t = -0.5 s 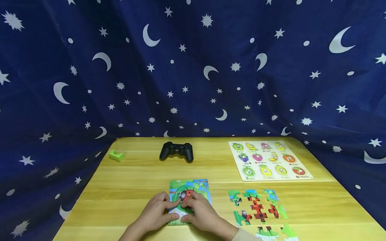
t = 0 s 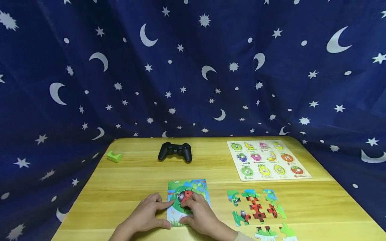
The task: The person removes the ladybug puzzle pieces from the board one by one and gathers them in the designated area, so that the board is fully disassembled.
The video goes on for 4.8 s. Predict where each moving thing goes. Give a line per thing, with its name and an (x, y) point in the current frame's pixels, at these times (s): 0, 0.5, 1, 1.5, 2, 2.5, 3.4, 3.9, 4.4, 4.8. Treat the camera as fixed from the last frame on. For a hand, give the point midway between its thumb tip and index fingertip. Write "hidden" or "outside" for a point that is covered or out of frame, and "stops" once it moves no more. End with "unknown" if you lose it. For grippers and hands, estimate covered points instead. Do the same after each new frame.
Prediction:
green and white corner jigsaw piece: (175, 216) (175, 217) (176, 217) (206, 198) (271, 224) (246, 238) stops
right hand: (183, 219) (183, 222) (183, 221) (215, 205) (281, 230) outside outside stops

